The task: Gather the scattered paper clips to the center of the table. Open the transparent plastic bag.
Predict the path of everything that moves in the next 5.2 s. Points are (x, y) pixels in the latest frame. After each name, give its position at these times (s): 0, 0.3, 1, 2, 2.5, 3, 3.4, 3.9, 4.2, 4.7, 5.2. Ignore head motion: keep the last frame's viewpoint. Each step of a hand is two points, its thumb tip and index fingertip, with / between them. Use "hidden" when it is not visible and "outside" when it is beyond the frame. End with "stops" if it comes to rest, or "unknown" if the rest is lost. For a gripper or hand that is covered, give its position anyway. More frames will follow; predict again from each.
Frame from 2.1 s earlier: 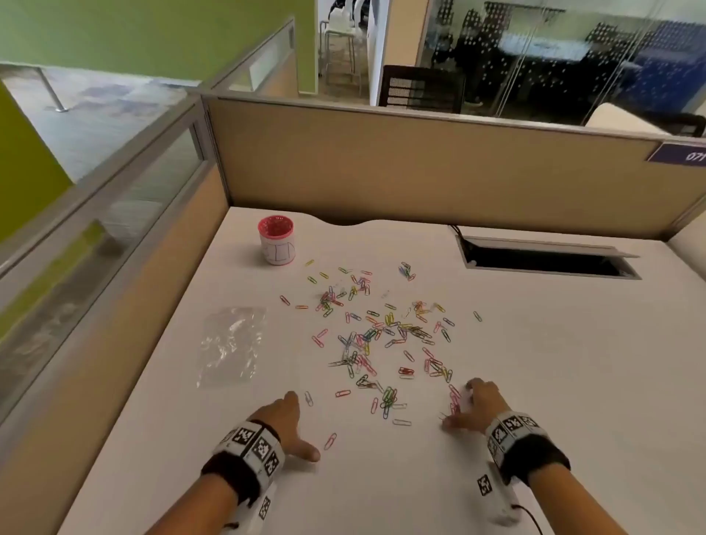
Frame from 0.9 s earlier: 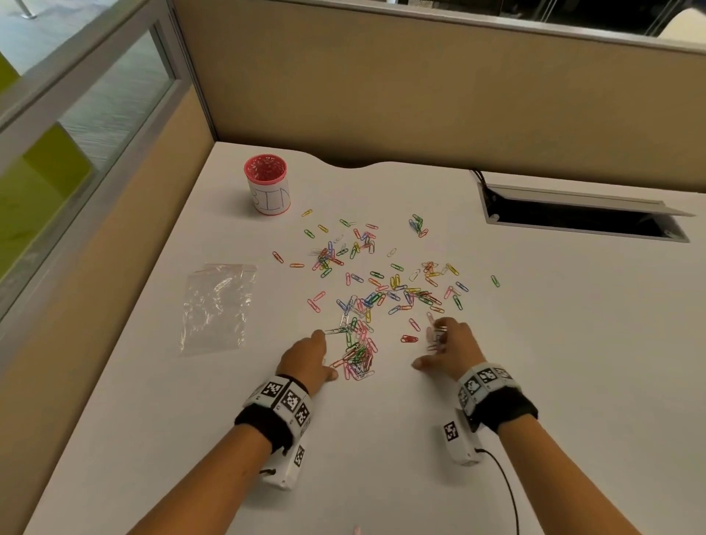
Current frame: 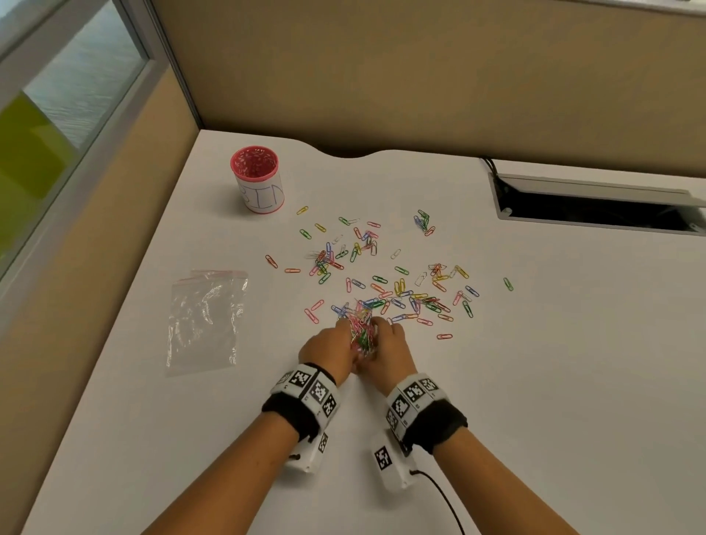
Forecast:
pile of colored paper clips: (366, 309) (362, 300) (373, 290) (373, 312) (372, 312) (369, 324) (376, 311) (379, 309) (377, 309) (365, 304) (367, 310)
left hand: (356, 344)/(345, 329) (331, 310)/(317, 293) (365, 297)/(334, 272) (377, 274)/(356, 248) (344, 223)/(316, 207) (382, 285)/(371, 258) (360, 281)/(332, 261) (378, 317)/(357, 277) (360, 356)/(339, 309) (355, 329)/(344, 304) (181, 303)/(156, 294)
right hand: (355, 356)/(372, 316) (397, 316)/(410, 293) (385, 299)/(412, 273) (384, 273)/(399, 249) (391, 245)/(415, 213) (368, 300)/(365, 261) (421, 274)/(420, 255) (403, 286)/(392, 275) (411, 329)/(423, 287) (385, 324)/(382, 294) (249, 358)/(241, 325)

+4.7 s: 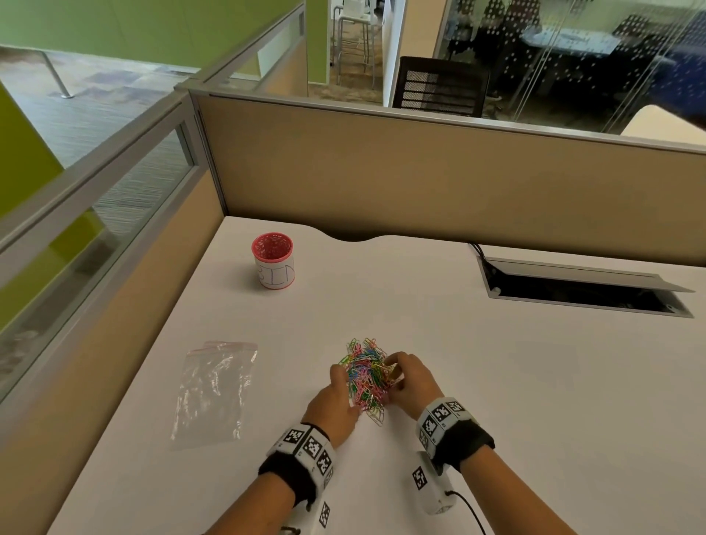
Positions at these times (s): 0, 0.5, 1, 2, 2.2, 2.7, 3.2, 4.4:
transparent plastic zip bag: (216, 390) (216, 390) (215, 383) (282, 351) (305, 343) (341, 359) (351, 369) (363, 401)
left hand: (358, 402)/(348, 377) (193, 373)/(170, 363) (196, 353)/(190, 354) (298, 369)/(308, 371) (318, 358)/(329, 359) (359, 374)/(361, 384) (367, 381)/(371, 392) (332, 387)/(325, 401)
right hand: (386, 398)/(383, 367) (254, 431)/(248, 396) (235, 452)/(232, 411) (310, 369)/(310, 372) (328, 376)/(318, 365) (360, 370)/(352, 378) (366, 376)/(359, 386) (388, 400)/(388, 407)

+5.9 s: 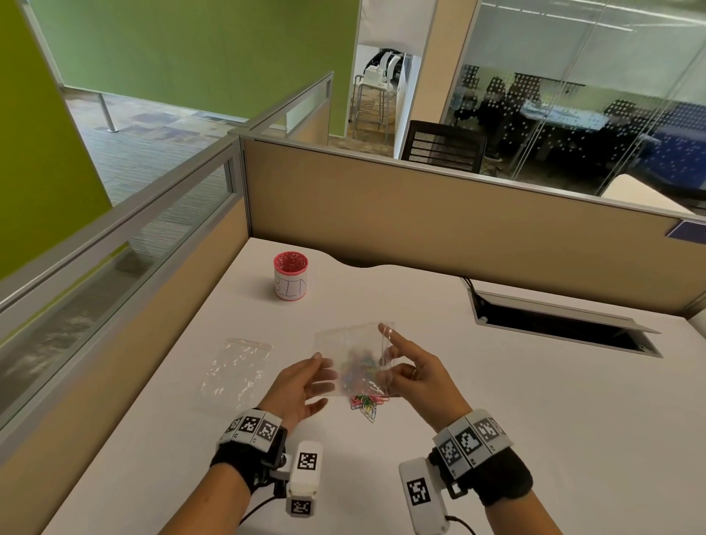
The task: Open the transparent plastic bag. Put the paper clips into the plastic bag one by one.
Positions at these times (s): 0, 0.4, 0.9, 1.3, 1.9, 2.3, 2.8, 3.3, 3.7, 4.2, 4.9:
pile of colored paper clips: (364, 382) (364, 382) (364, 382) (364, 382) (358, 360) (364, 372) (369, 375) (369, 375) (365, 365) stops
transparent plastic zip bag: (352, 360) (347, 362) (337, 347) (345, 353) (330, 352) (332, 358) (349, 364) (338, 362) (333, 363) (337, 373) (345, 375)
left hand: (319, 355)/(332, 366) (306, 351)/(312, 359) (363, 359)/(360, 334) (331, 338)/(337, 335) (316, 339)/(323, 333) (318, 345)/(325, 339) (335, 348)/(340, 344) (322, 347)/(329, 342) (317, 351)/(324, 350) (324, 360)/(331, 358) (337, 360)/(344, 361)
right hand: (384, 377)/(379, 327) (380, 390)/(382, 331) (358, 377)/(353, 337) (375, 351)/(367, 338) (358, 389)/(360, 383) (389, 369)/(381, 367) (371, 349)/(363, 342) (377, 349)/(371, 342) (357, 406)/(364, 386) (393, 376)/(388, 369) (357, 365)/(346, 356)

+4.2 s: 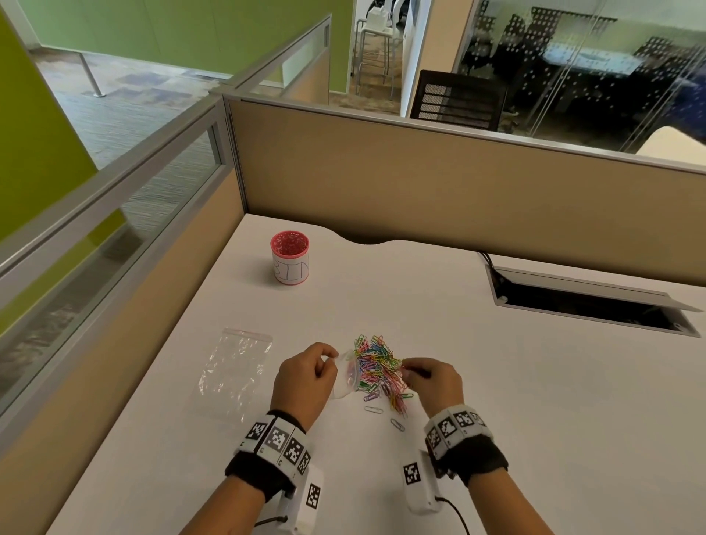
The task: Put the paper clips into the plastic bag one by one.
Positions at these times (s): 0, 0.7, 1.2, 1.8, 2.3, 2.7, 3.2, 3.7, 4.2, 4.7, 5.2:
pile of colored paper clips: (379, 371) (379, 371) (379, 371) (370, 360) (369, 363) (373, 367) (371, 377) (371, 377) (371, 377) (369, 361) (372, 367)
transparent plastic zip bag: (344, 374) (352, 378) (342, 364) (332, 366) (331, 372) (338, 378) (353, 371) (345, 374) (336, 372) (338, 370) (344, 368)
left hand: (329, 360)/(337, 357) (343, 361)/(351, 362) (320, 352)/(330, 352) (312, 355)/(323, 355) (312, 360)/(321, 360) (320, 365)/(330, 364) (331, 355)/(339, 356) (328, 356)/(337, 356) (318, 348)/(324, 347) (321, 347)/(328, 346) (330, 345)/(337, 346)
right hand: (407, 372)/(401, 364) (366, 367)/(353, 356) (397, 409)/(411, 390) (380, 385)/(389, 364) (383, 390)/(376, 381) (403, 374)/(393, 371) (373, 367)/(369, 360) (374, 351)/(360, 341) (383, 419)/(399, 390) (376, 384)/(378, 355) (394, 361)/(388, 358)

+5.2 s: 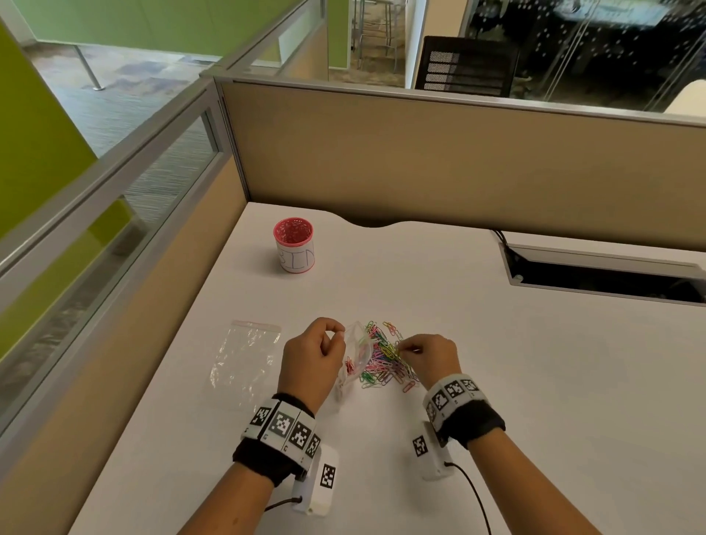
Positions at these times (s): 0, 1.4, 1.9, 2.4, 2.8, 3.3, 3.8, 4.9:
pile of colored paper clips: (382, 355) (380, 370) (380, 370) (370, 350) (389, 361) (387, 377) (387, 377) (374, 350)
transparent plastic zip bag: (353, 359) (351, 370) (346, 354) (345, 340) (355, 349) (362, 355) (354, 355) (345, 355)
left hand: (337, 336)/(344, 336) (339, 338)/(345, 338) (325, 331)/(331, 330) (324, 325)/(331, 324) (334, 334)/(342, 334) (344, 338)/(351, 340) (335, 336)/(343, 336) (326, 338)/(335, 338)
right hand: (405, 348)/(399, 345) (366, 340)/(359, 338) (396, 351)/(402, 336) (391, 366)/(385, 363) (409, 348)/(407, 344) (398, 328)/(391, 319) (379, 326)/(374, 323) (388, 370)/(384, 358)

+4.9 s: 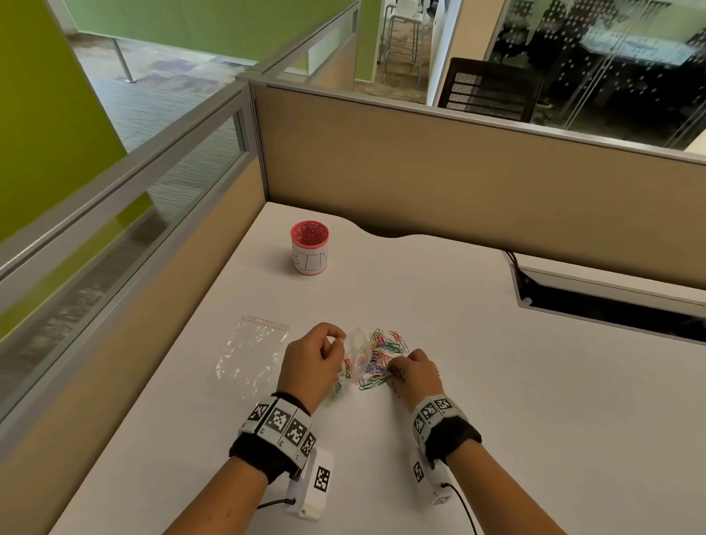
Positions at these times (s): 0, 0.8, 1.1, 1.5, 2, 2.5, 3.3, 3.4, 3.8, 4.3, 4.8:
pile of colored paper clips: (381, 357) (376, 390) (376, 390) (376, 390) (371, 357) (374, 350) (363, 381) (363, 381) (363, 381) (363, 381) (367, 338)
transparent plastic zip bag: (353, 360) (360, 362) (347, 375) (335, 364) (337, 361) (334, 361) (351, 358) (351, 359) (345, 374) (331, 363) (326, 357)
left hand: (335, 341)/(344, 342) (341, 344)/(349, 345) (336, 341)/(345, 341) (314, 340)/(321, 339) (314, 339)/(321, 338) (313, 340)/(320, 339) (331, 339)/(338, 339) (332, 338)/(339, 339) (334, 338)/(341, 339) (308, 335)/(314, 335) (303, 332)/(309, 332)
right hand: (391, 380)/(388, 367) (378, 342)/(376, 335) (371, 339)/(356, 332) (392, 385)/(409, 372) (389, 373)/(396, 358) (392, 369)/(384, 365) (406, 316)/(405, 304) (399, 318)/(397, 306) (366, 346)/(355, 328) (374, 390)/(406, 377) (380, 360)/(396, 348)

